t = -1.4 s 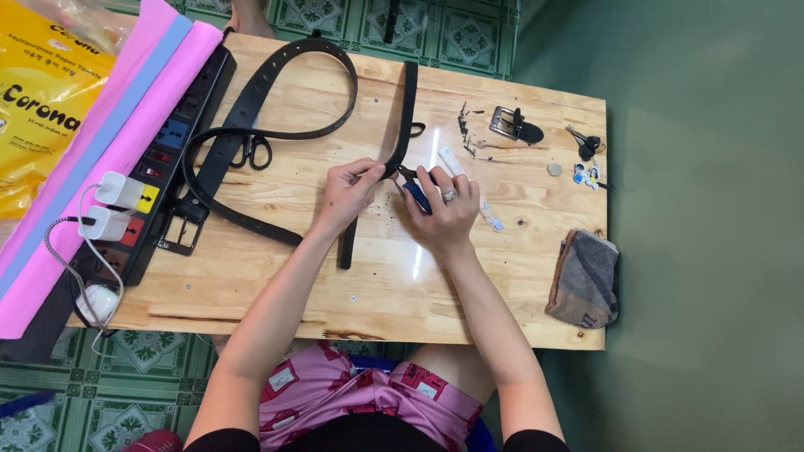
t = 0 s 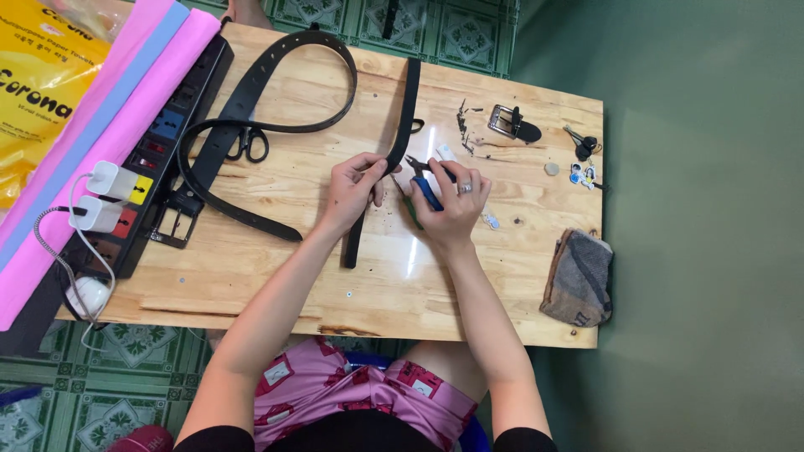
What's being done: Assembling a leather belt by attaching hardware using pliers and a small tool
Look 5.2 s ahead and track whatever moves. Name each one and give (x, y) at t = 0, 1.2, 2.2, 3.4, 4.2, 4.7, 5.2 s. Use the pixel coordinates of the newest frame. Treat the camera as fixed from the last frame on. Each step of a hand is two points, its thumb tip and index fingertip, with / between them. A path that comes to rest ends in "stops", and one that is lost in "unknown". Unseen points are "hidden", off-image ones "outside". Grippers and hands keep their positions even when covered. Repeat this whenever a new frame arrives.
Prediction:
black leather strap without buckle: (393, 161) (381, 156) (394, 163) (389, 156) (366, 155) (376, 150) (360, 155)
blue-handled pliers: (427, 183) (426, 184) (424, 187) (419, 189) (400, 191) (396, 193) (413, 186)
left hand: (386, 159)/(394, 159) (375, 167)/(388, 154) (395, 173)/(398, 169) (388, 169)/(384, 159) (387, 166)/(372, 154) (387, 166)/(375, 151) (376, 154)/(363, 145)
right hand: (410, 178)/(429, 159) (407, 182)/(429, 161) (405, 183)/(421, 164) (402, 186)/(420, 164) (388, 187)/(405, 169) (389, 188)/(400, 171) (401, 181)/(418, 165)

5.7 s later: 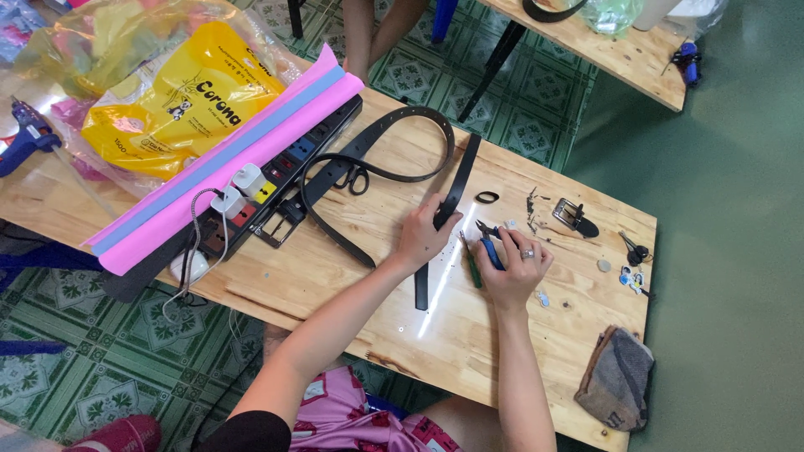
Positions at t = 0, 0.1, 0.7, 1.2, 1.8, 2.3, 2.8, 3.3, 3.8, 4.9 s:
black leather strap without buckle: (446, 211) (446, 211) (450, 213) (445, 208) (449, 208) (449, 208) (450, 210) (458, 209) (474, 220) (471, 221)
blue-handled pliers: (494, 245) (493, 245) (484, 248) (506, 244) (530, 244) stops
small green-handled screwdriver: (472, 262) (472, 262) (472, 262) (472, 262) (472, 262) (472, 262) (472, 254) (482, 255) (490, 249) (495, 248)
left hand: (458, 214)/(450, 206) (453, 216)/(451, 204) (465, 227)/(459, 209) (459, 216)/(455, 205) (451, 206)/(458, 208) (448, 210)/(459, 204) (448, 218)/(461, 207) (459, 209)/(467, 210) (475, 226)/(477, 219) (470, 229)/(477, 223)
right hand: (478, 240)/(498, 228) (478, 239)/(498, 228) (470, 243)/(488, 231) (497, 238)/(517, 228) (520, 239)/(535, 234) (523, 237)/(534, 232) (473, 250)/(482, 252) (477, 247)/(481, 249) (490, 243)/(489, 236) (495, 242)/(492, 231)

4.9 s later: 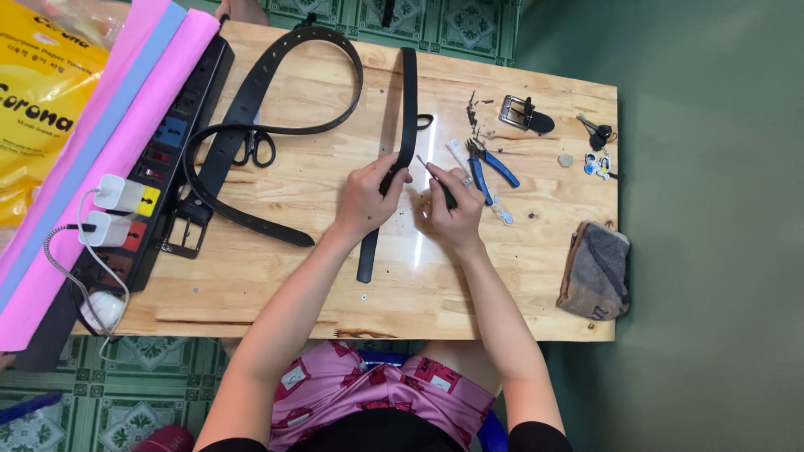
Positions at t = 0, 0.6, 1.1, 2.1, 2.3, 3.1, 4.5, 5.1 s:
right hand: (433, 179)/(426, 167) (432, 187)/(428, 170) (422, 184)/(415, 172) (422, 192)/(418, 187) (421, 192)/(417, 186) (420, 188)/(415, 182) (426, 184)/(425, 175) (423, 184)/(418, 178)

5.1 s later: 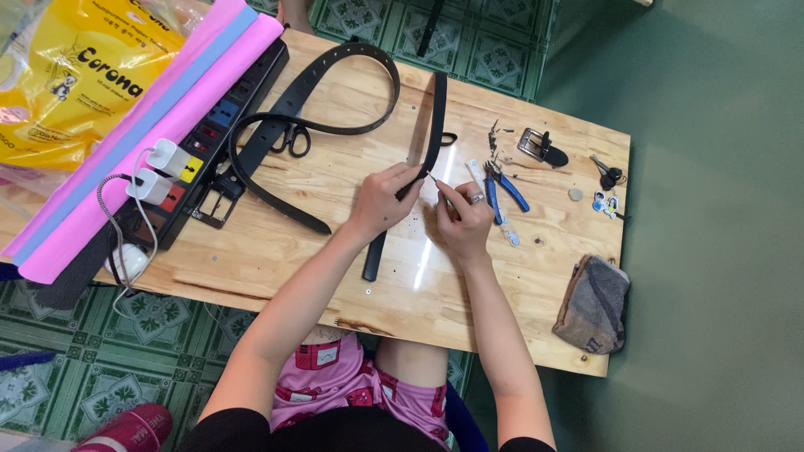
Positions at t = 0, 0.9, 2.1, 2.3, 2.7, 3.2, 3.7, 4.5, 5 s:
black leather strap without buckle: (425, 169) (432, 167) (383, 157) (402, 186) (343, 228) (322, 221) (337, 216) (344, 198) (344, 198)
left hand: (421, 180)/(428, 168) (410, 181)/(423, 165) (391, 157)/(391, 147) (405, 204)/(404, 196) (264, 375)/(267, 363) (225, 345)/(230, 335) (234, 335)/(235, 338) (289, 381)/(288, 361) (279, 400)/(268, 405)
right hand: (441, 191)/(437, 184) (440, 190)/(425, 180) (442, 197)/(439, 186) (436, 198)/(439, 194) (431, 199)/(433, 200) (433, 199)/(435, 198) (429, 197)/(431, 196) (432, 193)/(431, 190) (432, 191)/(432, 188)

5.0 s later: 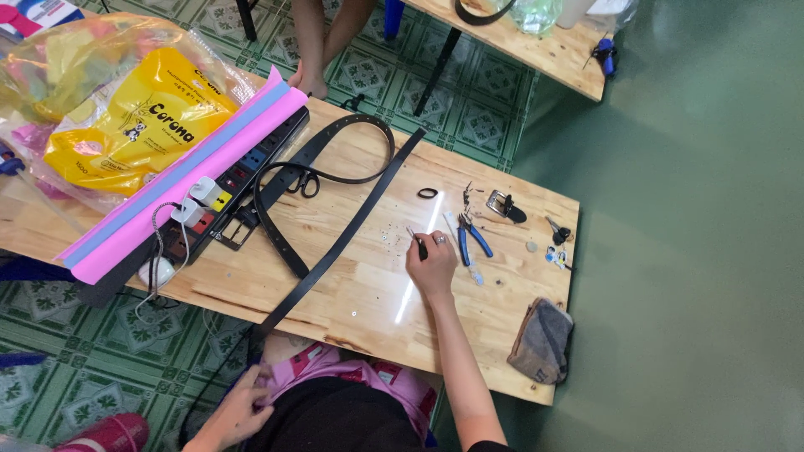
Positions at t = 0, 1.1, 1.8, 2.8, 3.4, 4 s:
left hand: (270, 408)/(259, 412) (266, 424)/(273, 414) (253, 437)/(267, 389) (254, 428)/(268, 398) (252, 430)/(276, 398) (267, 359)/(273, 349)

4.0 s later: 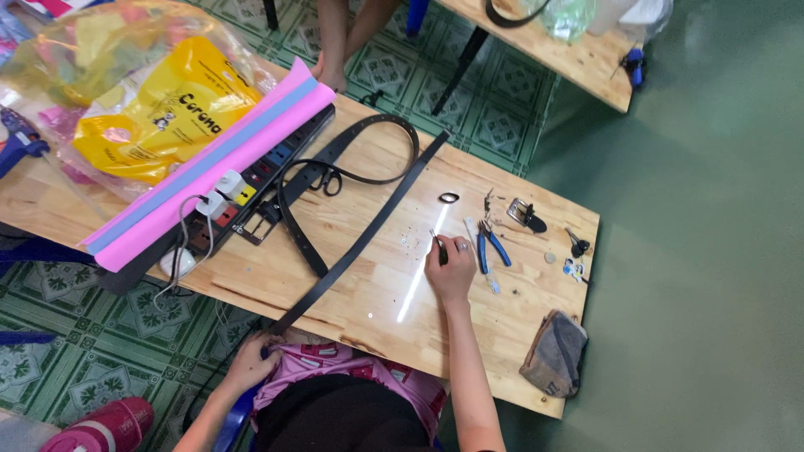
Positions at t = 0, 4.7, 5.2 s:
left hand: (278, 352)/(284, 343) (407, 348)/(387, 312) unknown

